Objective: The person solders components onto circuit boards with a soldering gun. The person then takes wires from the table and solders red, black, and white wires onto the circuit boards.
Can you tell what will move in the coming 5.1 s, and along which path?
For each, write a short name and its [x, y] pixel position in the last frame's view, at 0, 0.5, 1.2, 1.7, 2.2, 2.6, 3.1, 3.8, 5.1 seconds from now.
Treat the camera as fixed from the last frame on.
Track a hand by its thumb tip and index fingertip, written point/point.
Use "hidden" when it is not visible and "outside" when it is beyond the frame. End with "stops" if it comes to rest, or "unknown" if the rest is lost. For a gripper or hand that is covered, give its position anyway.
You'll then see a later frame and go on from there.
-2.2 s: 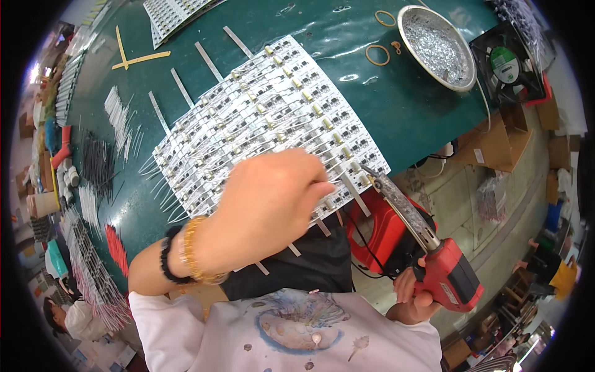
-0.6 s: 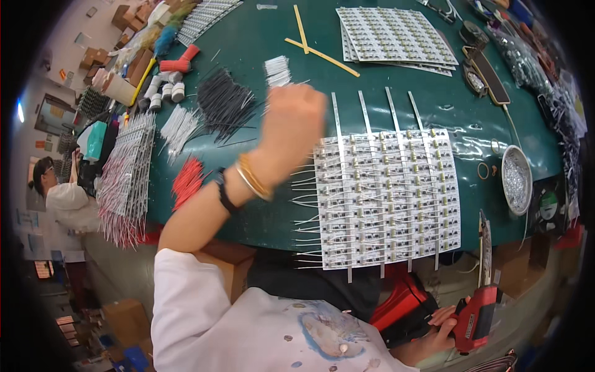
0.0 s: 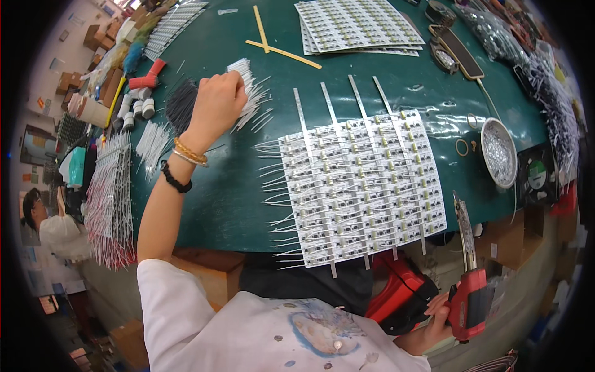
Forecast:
red soldering gun: [470, 293] [458, 318] [438, 328] [455, 327] [435, 334] [456, 322] [470, 306] [436, 290] [471, 265]
white circuit board panel with metal strips: [364, 189] [364, 189] [364, 189] [364, 189] [364, 189] [364, 189] [361, 188] [351, 160] [362, 126]
short white wire: hidden [384, 231] hidden hidden [417, 235] hidden hidden hidden hidden
left hand: [241, 91]/[237, 91] [383, 218]/[391, 213] unknown
right hand: [439, 317]/[454, 276] [429, 344]/[444, 302] [414, 357]/[419, 330] [427, 354]/[437, 313] [407, 353]/[406, 348] [431, 349]/[438, 309] [448, 329]/[453, 297] [408, 306]/[425, 296] [446, 282]/[479, 274]

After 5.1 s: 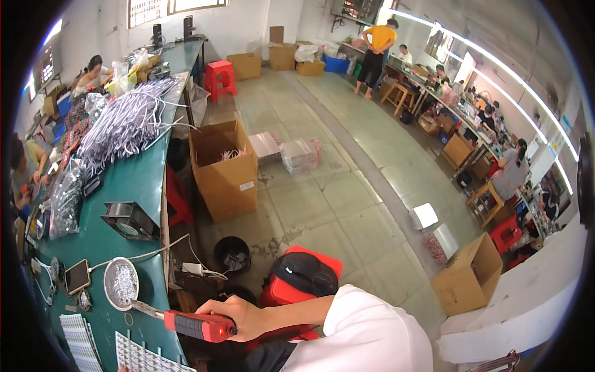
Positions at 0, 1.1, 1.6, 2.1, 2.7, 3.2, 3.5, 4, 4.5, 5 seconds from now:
red soldering gun: [191, 325] [188, 368] [200, 362] [216, 329] [227, 308] [219, 338] [190, 360] [185, 351] [197, 337] [195, 342]
white circuit board panel with metal strips: [151, 360] [153, 360] outside outside outside outside stops
left hand: outside/[123, 366] outside outside outside outside outside outside outside outside outside
right hand: [214, 336]/[195, 314] outside/[190, 362] [217, 371]/[194, 355] [227, 351]/[228, 348] [234, 330]/[217, 314] [230, 354]/[221, 350] outside/[200, 370] [204, 371]/[187, 352] [218, 353]/[209, 354] [210, 356]/[205, 358]

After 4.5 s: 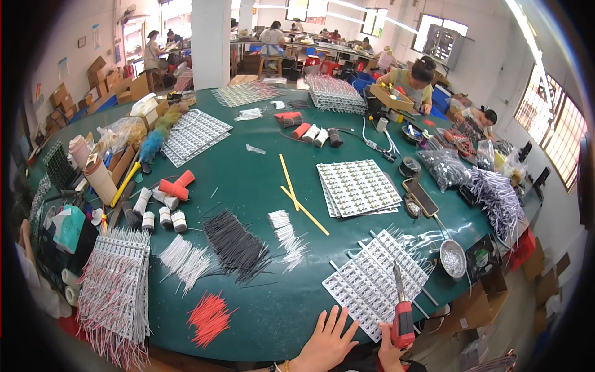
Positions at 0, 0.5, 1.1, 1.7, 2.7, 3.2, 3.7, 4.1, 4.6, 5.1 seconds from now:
red soldering gun: [403, 319] [402, 319] [402, 321] [390, 319] [402, 326] [403, 328] [404, 326] [404, 325] [398, 328] [410, 334]
small bunch of red wires: hidden hidden hidden hidden hidden hidden [205, 307] [205, 305] [222, 295] [240, 284]
left hand: [353, 344]/[354, 322] [354, 345]/[354, 322] [354, 348]/[356, 325] [350, 343]/[351, 321] [353, 341]/[353, 315] [256, 302]/[254, 282] [205, 308]/[198, 300] [203, 304]/[199, 304] [198, 276]/[201, 272] [229, 293]/[229, 286]
right hand: [384, 334]/[382, 327] [385, 329]/[382, 324] [381, 328]/[392, 320] [376, 325]/[389, 320] [377, 338]/[378, 330] [385, 335]/[384, 330] [386, 332]/[384, 328] [386, 332]/[384, 331] [381, 334]/[384, 329] [388, 338]/[387, 335]

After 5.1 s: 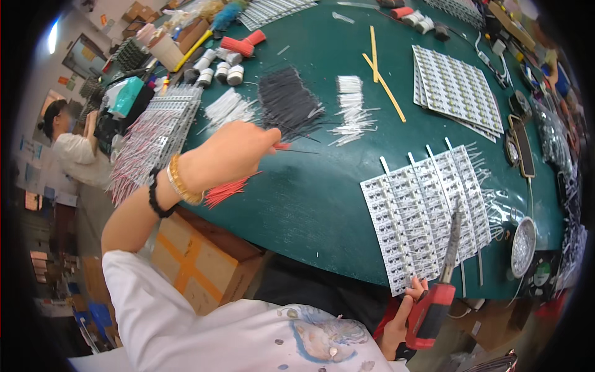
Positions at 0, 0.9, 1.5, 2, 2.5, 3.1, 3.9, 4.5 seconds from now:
red soldering gun: [432, 309] [427, 283] [434, 291] [436, 297] [431, 300] [435, 305] [437, 308] [432, 317]
small bunch of red wires: [281, 146] [359, 187] [357, 187] [362, 195] [363, 201] [364, 208] [361, 206] [369, 221]
left hand: [264, 153]/[266, 144] [354, 193]/[343, 194] [353, 193]/[342, 193] [355, 202]/[347, 203] unknown
right hand: [410, 297]/[412, 292] [400, 313]/[408, 282] [390, 329]/[405, 284] [396, 330]/[407, 291] [400, 327]/[408, 299] [395, 342]/[407, 299] [403, 339]/[415, 299] [397, 352]/[409, 313]

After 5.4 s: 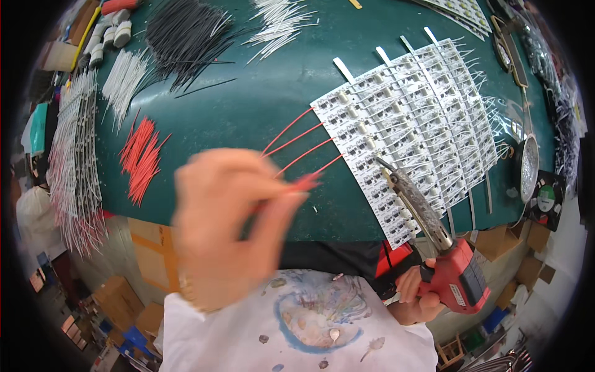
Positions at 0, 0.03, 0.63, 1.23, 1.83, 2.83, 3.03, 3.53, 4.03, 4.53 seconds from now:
red soldering gun: [458, 268] [454, 263] [440, 267] [454, 273] [465, 272] [471, 262] [461, 257] [436, 275] [437, 263] [448, 259]
small bunch of red wires: [305, 183] [323, 184] [342, 169] [348, 188] [328, 176] hidden hidden [330, 164] [339, 169] [341, 169]
left hand: [279, 189]/[270, 191] [302, 189]/[294, 192] [329, 177]/[327, 181] [337, 193]/[335, 195] [321, 182]/[321, 180] [271, 134]/[256, 133] [266, 143]/[254, 144] [318, 169]/[315, 172] [331, 175]/[325, 176] [329, 176]/[324, 179]
right hand: [424, 311]/[426, 254] [421, 311]/[422, 255] [416, 313]/[419, 261] [422, 317]/[422, 261] [431, 318]/[432, 262] [450, 289]/[470, 262] [439, 288]/[464, 261] [417, 311]/[411, 273] [413, 305]/[408, 262] [422, 299]/[420, 249]

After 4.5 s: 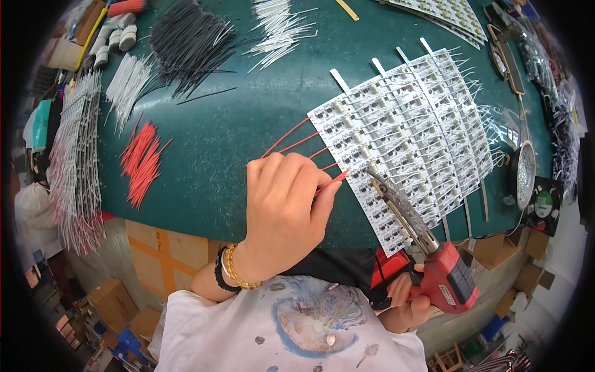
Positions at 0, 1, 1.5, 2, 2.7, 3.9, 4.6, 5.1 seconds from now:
red soldering gun: [446, 270] [438, 285] [450, 292] [437, 296] [436, 289] [538, 314] [437, 307] [440, 308]
small bunch of red wires: [339, 178] [347, 193] [281, 226] [359, 203] [357, 200] [338, 219] [360, 218] [361, 217]
left hand: [327, 184]/[323, 187] [336, 198]/[333, 207] [291, 232]/[284, 234] [347, 209]/[343, 214] [345, 208]/[341, 211] [332, 224]/[329, 225] [347, 220]/[342, 230] [346, 220]/[342, 230]
right hand: [420, 310]/[418, 259] [404, 312]/[401, 299] [424, 328]/[421, 279] [403, 318]/[401, 318] [408, 326]/[410, 285] [523, 312]/[535, 292] [408, 330]/[398, 322] [410, 324]/[400, 322]

